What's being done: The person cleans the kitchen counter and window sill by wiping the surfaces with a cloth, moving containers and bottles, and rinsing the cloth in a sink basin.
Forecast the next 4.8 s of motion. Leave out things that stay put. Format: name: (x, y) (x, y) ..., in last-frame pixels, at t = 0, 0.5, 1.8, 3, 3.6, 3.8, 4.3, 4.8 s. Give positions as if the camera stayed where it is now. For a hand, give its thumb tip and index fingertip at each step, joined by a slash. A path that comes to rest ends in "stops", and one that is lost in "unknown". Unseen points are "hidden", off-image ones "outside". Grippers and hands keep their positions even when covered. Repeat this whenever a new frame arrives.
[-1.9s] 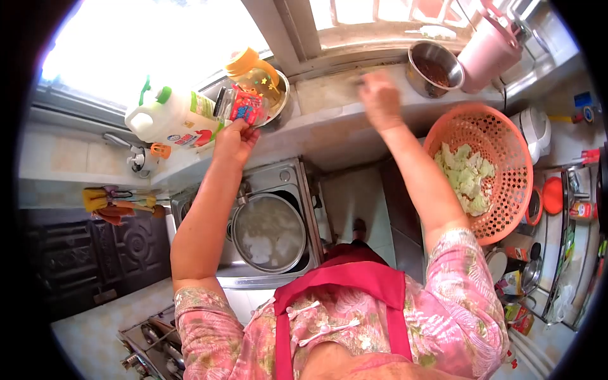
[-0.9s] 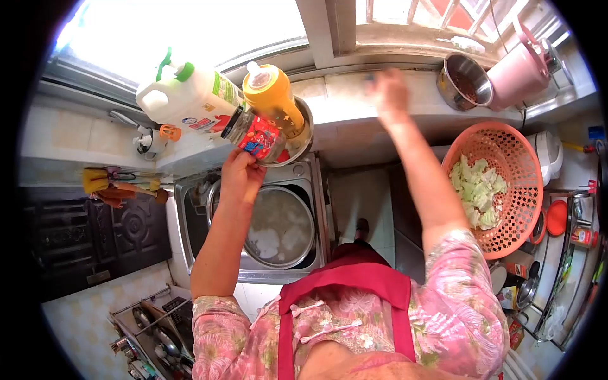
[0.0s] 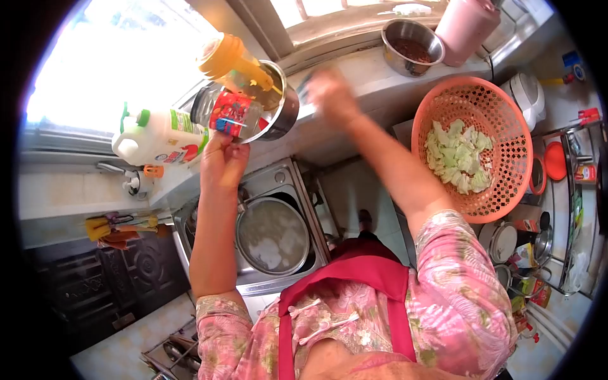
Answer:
blue and grey cleaning cloth: (305, 88) hidden (371, 81) (297, 122) (295, 105) (263, 115) (259, 122) (283, 112)
steel pot holding a baby bottle and jar: (261, 104) (292, 82) (334, 69) (327, 67) stops
left hand: (227, 133)/(223, 125) (249, 105)/(248, 100) (297, 77)/(296, 70) (270, 174)/(271, 169) (224, 236)/(223, 231) (231, 237)/(230, 231) (156, 209)/(141, 197) (126, 151)/(125, 138)
right hand: (319, 94)/(319, 91) (299, 104)/(300, 93) (372, 87)/(372, 84) (300, 128)/(296, 114) (290, 93)/(303, 72) (261, 112)/(266, 96) (253, 124)/(258, 99) (281, 107)/(284, 84)

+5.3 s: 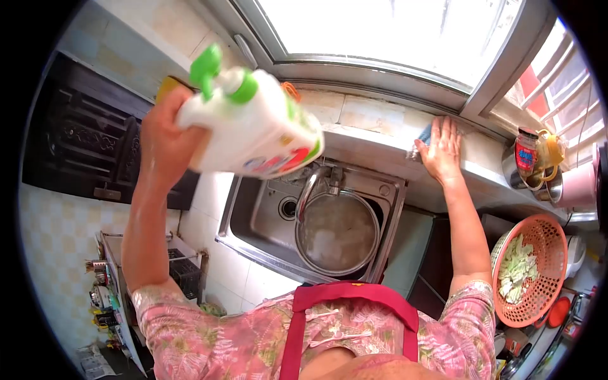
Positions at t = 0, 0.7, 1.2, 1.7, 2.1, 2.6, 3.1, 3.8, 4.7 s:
blue and grey cleaning cloth: (422, 142) (291, 115) (411, 145) (405, 130) (429, 145) (318, 120) (418, 153) (478, 166) (344, 101)
white detergent jug with green pump: (252, 123) (211, 199) (212, 193) (225, 181) (228, 176) (226, 187) (238, 178) (242, 182) (233, 191)
left hand: (205, 118)/(199, 111) (173, 196)/(164, 197) (173, 190)/(165, 189) (185, 178)/(175, 175) (192, 173)/(185, 170) (191, 180)/(182, 179) (204, 170)/(194, 169) (204, 174)/(195, 173) (193, 184)/(187, 177)
right hand: (415, 140)/(436, 117) (290, 125)/(298, 98) (406, 150)/(406, 130) (390, 145)/(387, 133) (436, 136)/(444, 114) (332, 130)/(332, 129) (439, 162)/(439, 151) (474, 172)/(478, 164) (326, 120)/(347, 97)

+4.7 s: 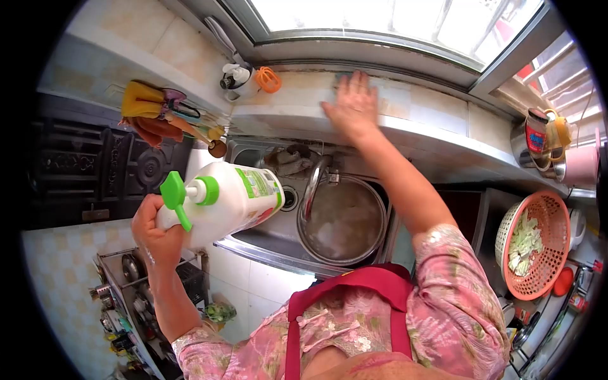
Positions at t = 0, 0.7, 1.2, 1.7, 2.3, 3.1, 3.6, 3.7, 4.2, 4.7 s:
blue and grey cleaning cloth: (342, 81) (496, 151) (461, 149) (430, 150) (342, 244) (321, 230) (319, 228) (327, 226) (324, 234) (324, 245)
white detergent jug with green pump: (228, 201) (440, 79) (442, 75) hidden hidden hidden (429, 88) stops
left hand: (181, 210)/(172, 203) (443, 32)/(430, 12) (454, 36)/(447, 24) (412, 84)/(426, 31) (329, 236)/(328, 228) (309, 213)/(316, 212) (322, 218)/(329, 221) (317, 223)/(321, 216) (323, 242)/(331, 229) (314, 247)/(324, 236)
right hand: (324, 105)/(344, 76) (494, 162)/(499, 152) (463, 156)/(474, 145) (425, 148)/(432, 146) (347, 232)/(345, 228) (333, 228)/(335, 226) (320, 227)/(323, 225) (340, 224)/(340, 224) (327, 233)/(328, 234) (326, 240)/(322, 240)

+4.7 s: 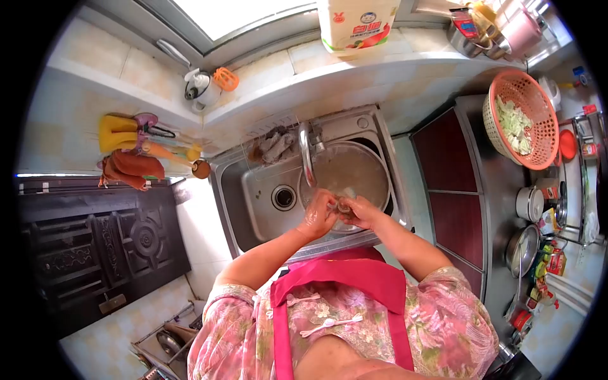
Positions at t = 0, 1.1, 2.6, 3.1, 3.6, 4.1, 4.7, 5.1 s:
blue and grey cleaning cloth: (340, 206) (341, 196) (271, 62) (255, 66) (269, 65) (247, 86) (232, 85) (259, 76)
small orange plastic cage: (226, 79) (226, 79) (226, 79) (226, 78) (237, 82) (180, 101) (188, 79) (180, 84)
left hand: (332, 214)/(336, 197) (340, 200)/(335, 185) (250, 142)/(245, 130) (239, 90)/(210, 77) (239, 89)/(226, 77) (180, 109)/(161, 101) (179, 81)/(170, 64) (199, 121)/(181, 110)
right hand: (340, 201)/(336, 204) (349, 197)/(346, 185) (278, 67)/(275, 62) (266, 71)/(263, 64) (283, 71)/(275, 61) (264, 90)/(254, 84) (242, 89)/(233, 81) (275, 78)/(264, 68)

